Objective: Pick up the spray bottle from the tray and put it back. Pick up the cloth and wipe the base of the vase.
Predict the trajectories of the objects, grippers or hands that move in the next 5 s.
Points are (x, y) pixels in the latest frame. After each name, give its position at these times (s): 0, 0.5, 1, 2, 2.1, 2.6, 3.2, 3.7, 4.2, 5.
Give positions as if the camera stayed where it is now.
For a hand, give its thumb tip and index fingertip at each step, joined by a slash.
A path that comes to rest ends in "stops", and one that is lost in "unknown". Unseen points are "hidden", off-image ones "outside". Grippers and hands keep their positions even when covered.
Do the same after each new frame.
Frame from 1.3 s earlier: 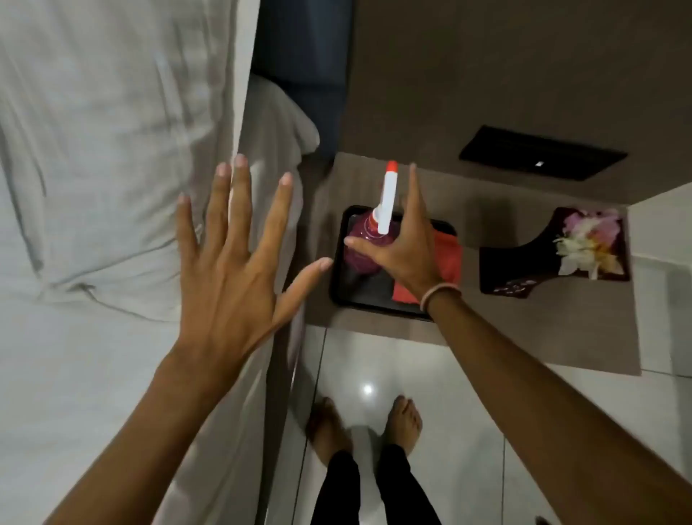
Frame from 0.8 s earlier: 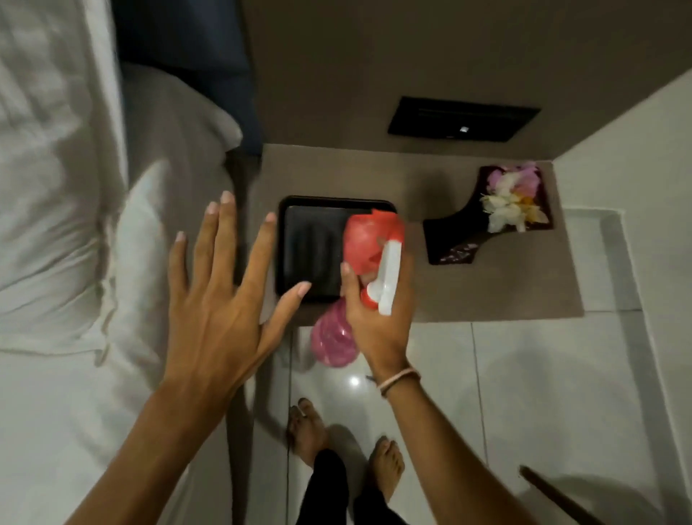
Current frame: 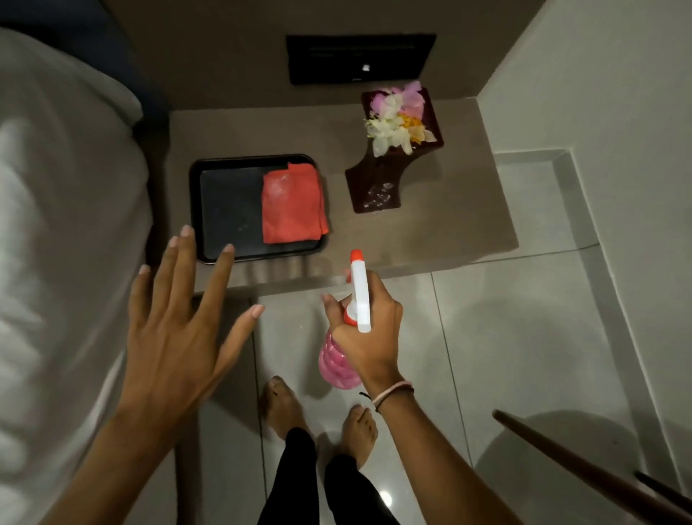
pink spray bottle with white trigger head: (346, 338) (179, 177) (210, 107) stops
red cloth: (294, 203) (294, 203) (294, 203) (311, 208) (329, 218) (396, 263) (431, 239) (403, 182) (327, 201) (394, 183)
left hand: (252, 304)/(217, 247) (160, 238)/(122, 194) (200, 247)/(192, 238) (300, 217)/(288, 221) (314, 226)/(298, 222) (435, 129)/(416, 75) (435, 129)/(425, 85) (435, 129)/(435, 73) stops
right hand: (325, 294)/(345, 276) (169, 155)/(194, 127) (225, 223)/(252, 169) (326, 211)/(325, 207) (343, 224)/(339, 216) (410, 259)/(402, 243) (433, 234)/(435, 222) (374, 190)/(413, 163) (322, 220)/(334, 190) (365, 193)/(406, 169)

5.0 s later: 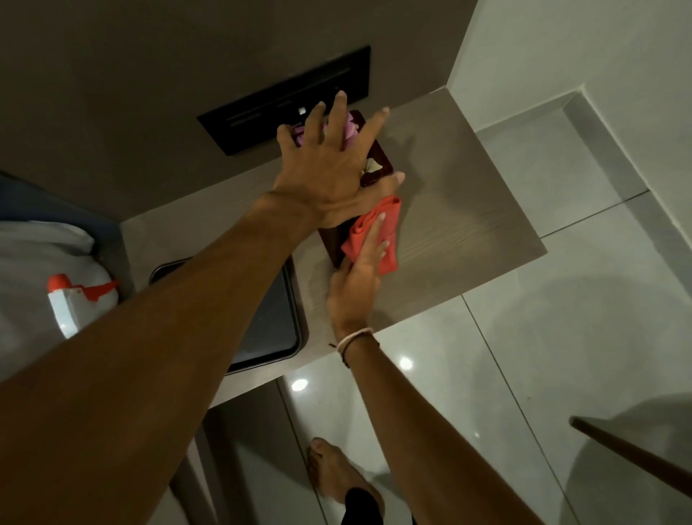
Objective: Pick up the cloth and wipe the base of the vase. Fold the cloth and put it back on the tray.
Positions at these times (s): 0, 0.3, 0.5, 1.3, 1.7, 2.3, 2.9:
red cloth: (375, 235) (370, 287) (422, 253) (370, 299) (395, 340) (266, 297) (261, 298)
left hand: (398, 178)/(380, 108) (396, 174)/(380, 105) (394, 170)/(378, 106) (406, 202)/(385, 129) (343, 229)/(305, 203) (246, 336)/(240, 305) (173, 378)/(166, 359)
right hand: (343, 261)/(382, 219) (379, 296)/(374, 280) (417, 266)/(443, 236) (384, 301)/(378, 280) (414, 347)/(392, 311) (282, 308)/(272, 276) (298, 328)/(302, 311)

